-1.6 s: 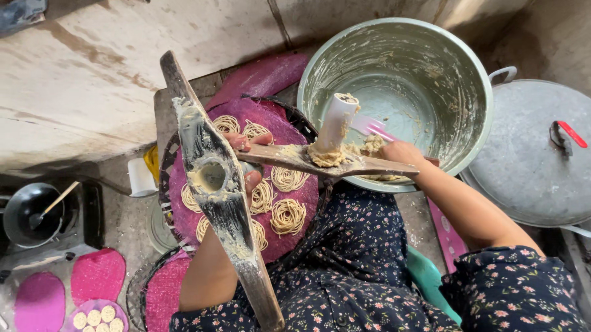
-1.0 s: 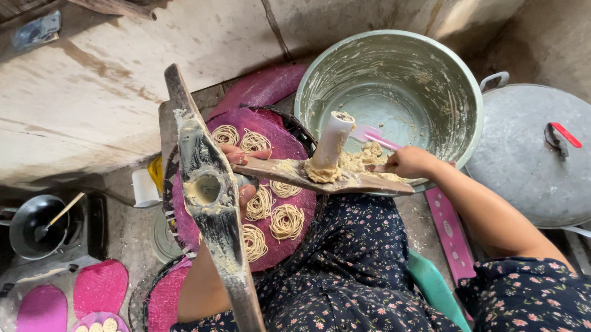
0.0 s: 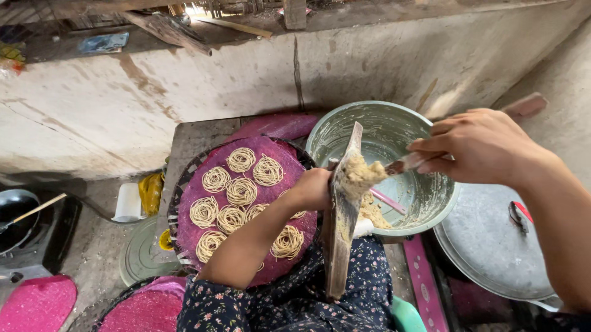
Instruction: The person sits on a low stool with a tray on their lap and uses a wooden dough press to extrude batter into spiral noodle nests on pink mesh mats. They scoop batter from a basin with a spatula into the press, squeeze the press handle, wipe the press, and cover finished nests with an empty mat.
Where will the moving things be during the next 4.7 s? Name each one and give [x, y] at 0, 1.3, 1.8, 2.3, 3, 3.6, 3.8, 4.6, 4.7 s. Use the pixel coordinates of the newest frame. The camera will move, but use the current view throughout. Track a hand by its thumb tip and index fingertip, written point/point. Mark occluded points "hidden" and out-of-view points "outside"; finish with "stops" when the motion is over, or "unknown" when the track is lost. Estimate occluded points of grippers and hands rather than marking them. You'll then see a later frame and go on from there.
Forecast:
wooden press half with metal barrel: [344, 198] [323, 175] [335, 181] [330, 177] [337, 183] [345, 168] [336, 166] [253, 160] [240, 162]
wooden press half with white plunger: [356, 231] [341, 233] [346, 234] [340, 235] [344, 241] [371, 224] [365, 225] [326, 211] [316, 218]
wooden spatula: [452, 145] [463, 140] [439, 141] [466, 140] [433, 153] [408, 180] [404, 197] [408, 205] [400, 199]
left hand: [335, 199]/[333, 190] [329, 175]/[332, 173] [328, 178]/[324, 173] [332, 177]/[332, 171] [329, 178]/[327, 174] [339, 165]/[337, 162] [338, 164]/[338, 166] [279, 174]/[281, 149] [267, 181]/[272, 155]
right hand: [426, 169]/[417, 146] [423, 149]/[435, 143] [397, 156]/[404, 148] [422, 146]/[432, 138] [398, 171]/[401, 160] [387, 175]/[400, 168] [389, 197]/[401, 186] [392, 202]/[396, 206] [383, 199]/[386, 202]

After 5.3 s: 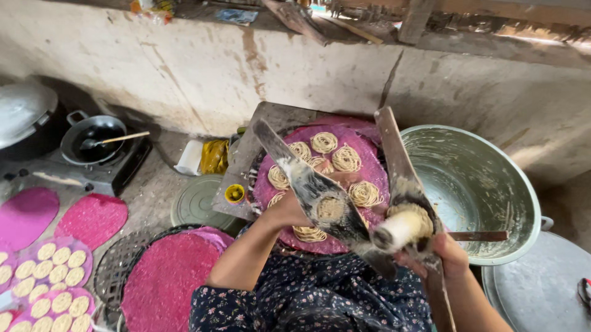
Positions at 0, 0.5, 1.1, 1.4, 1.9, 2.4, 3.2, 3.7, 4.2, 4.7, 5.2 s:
wooden press half with metal barrel: [328, 208] [328, 240] [310, 282] [354, 284] [367, 269] [364, 279] [342, 270] stops
wooden press half with white plunger: [411, 212] [356, 221] [336, 272] [365, 294] [365, 291] [356, 295] [326, 287] stops
dark red plastic mold cup: hidden [250, 199] [250, 199] [250, 199] [250, 199] [252, 195] [275, 190] [285, 193] [280, 237] stops
green plastic mold cup: hidden hidden hidden hidden hidden hidden hidden [279, 212] [254, 208] [358, 199] [387, 232]
pink plastic mold cup: hidden hidden hidden hidden hidden hidden hidden hidden hidden [333, 202] [320, 195]
left hand: [345, 220]/[358, 176] [332, 257]/[330, 240] [290, 293]/[298, 259] [237, 222]/[238, 211] [268, 192]/[269, 182] [265, 203]/[260, 183] [299, 222]/[270, 161] [284, 236]/[258, 175] [264, 229]/[226, 176] [340, 227]/[334, 164] [330, 222]/[312, 157]
right hand: [444, 238]/[403, 194] [354, 279]/[367, 229] [387, 324]/[353, 284] outside/[375, 277] [403, 306]/[388, 271] [402, 325]/[386, 283] [292, 224]/[293, 184] [298, 220]/[303, 174] [288, 267]/[278, 215] [353, 218]/[362, 174] [375, 246]/[385, 202]

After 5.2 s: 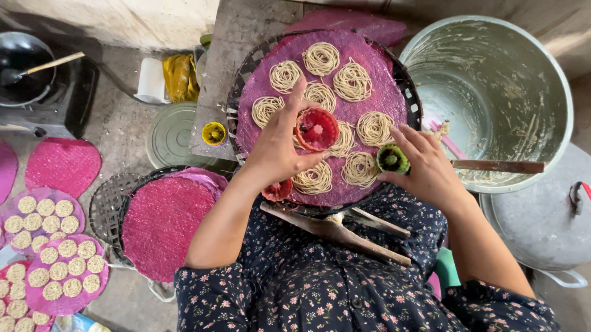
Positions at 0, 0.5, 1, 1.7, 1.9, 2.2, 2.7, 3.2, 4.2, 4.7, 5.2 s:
woven tray with mat of noodle nests: [323, 120] [323, 120] [323, 120] [323, 120] [325, 119] [322, 118] [326, 110] [290, 30] [170, 6] [190, 32] [234, 45]
dark red plastic mold cup: [277, 189] [277, 189] [277, 189] [277, 189] [277, 189] [274, 180] [271, 176] [234, 130] [158, 90] [177, 113] [225, 85]
green plastic mold cup: [392, 160] [395, 155] [395, 155] [395, 155] [395, 155] [392, 150] [407, 133] [417, 27] outside [272, 35] [293, 38]
pink plastic mold cup: [316, 129] [359, 98] [393, 66] [393, 65] [393, 65] [391, 61] [395, 36] outside outside outside outside
coral plastic mold cup: hidden [328, 121] [243, 54] [253, 68] [253, 68] [251, 66] [238, 51] outside outside [93, 10] [173, 27]
left hand: [328, 159]/[302, 79] [337, 141]/[323, 72] [260, 59]/[203, 21] [250, 93]/[204, 60] [233, 127]/[229, 115] [239, 137]/[238, 119] [230, 130]/[229, 113] [170, 81]/[193, 64] [98, 82]/[111, 63] [121, 93]/[132, 78] [185, 68]/[187, 61]
right hand: [379, 177]/[393, 126] [352, 117]/[355, 82] [378, 84]/[403, 36] [424, 127]/[440, 103] [423, 142]/[416, 130] [412, 151]/[411, 127] [425, 136]/[422, 106] [443, 38]/[432, 1] [293, 26]/[291, 14] outside [374, 1]/[375, 17]

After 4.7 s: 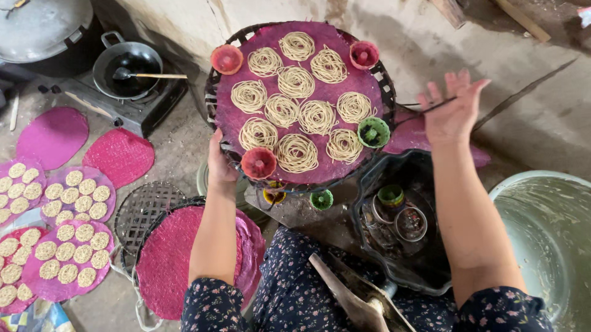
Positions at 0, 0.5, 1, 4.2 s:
woven tray with mat of noodle nests: [300, 103] [324, 119] [338, 129] [336, 128]
dark red plastic mold cup: [259, 163] [305, 149] [322, 168] [328, 165]
green plastic mold cup: [373, 132] [381, 133] [392, 144] [395, 141]
pink plastic mold cup: [364, 54] [370, 89] [381, 97] [402, 90]
coral plastic mold cup: [226, 59] [276, 86] [294, 107] [297, 107]
crimson round mesh mat: [180, 261] [180, 261] [180, 261] [189, 249]
stack of light pink mesh mats: [251, 249] [251, 249] [251, 249] [213, 265]
left hand: [218, 129]/[231, 118] [274, 122]/[277, 117] [290, 128]/[287, 139] [180, 278]/[162, 286]
right hand: [490, 83]/[462, 68] [467, 126]/[461, 137] [487, 129]/[473, 140] [496, 242]/[500, 232]

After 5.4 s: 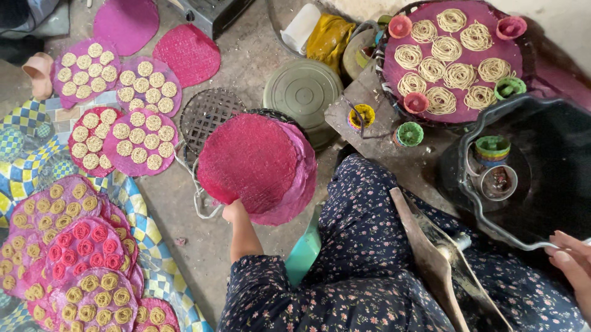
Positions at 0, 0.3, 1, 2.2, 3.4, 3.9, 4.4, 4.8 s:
crimson round mesh mat: [247, 163] [246, 164] [228, 160] [478, 130] [565, 157] [537, 206] [532, 175] [497, 170]
stack of light pink mesh mats: [297, 180] [297, 184] [276, 188] [457, 237] [470, 217] [402, 175] [186, 103] [200, 137]
black woven lattice tray: [268, 118] [270, 118] [284, 132] outside [541, 199] stops
left hand: [239, 191]/[231, 202] [238, 191]/[231, 196] [202, 184]/[194, 179] [391, 122]/[394, 105] [395, 170]/[390, 134] [339, 115]/[344, 107] [149, 112]/[159, 104] [178, 108]/[178, 99]
right hand: [561, 252]/[561, 240] [552, 254]/[556, 241] [547, 252]/[552, 238] outside/[572, 225] outside outside outside outside

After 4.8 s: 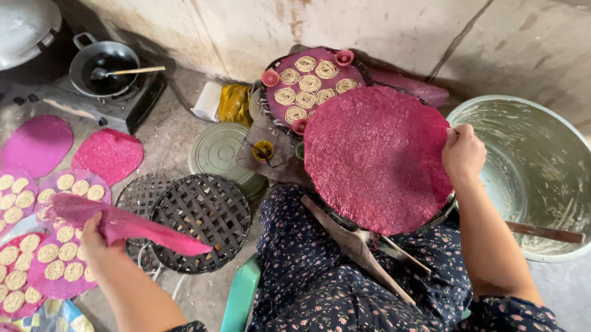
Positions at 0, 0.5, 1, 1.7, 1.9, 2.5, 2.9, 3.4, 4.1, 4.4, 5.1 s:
wooden press half with metal barrel: [379, 240] [379, 240] [379, 240] [379, 240] [379, 240] [361, 269] [427, 211] [462, 203] [443, 211] [421, 188] [431, 197]
wooden press half with white plunger: [354, 247] [354, 247] [354, 247] [354, 247] [350, 247] [357, 260] [502, 219] [539, 208] [506, 192] [463, 184] [481, 205]
stack of light pink mesh mats: [125, 224] [137, 216] [192, 226] [196, 224] stops
left hand: [95, 205]/[95, 198] [111, 225]/[101, 224] [189, 244]/[161, 264] [301, 234]/[308, 196] [312, 231]/[317, 199] [295, 222]/[301, 201] [317, 166]/[286, 128] [299, 155]/[282, 128] [424, 126]/[452, 76] [360, 79]/[397, 90] [358, 82]/[390, 102]

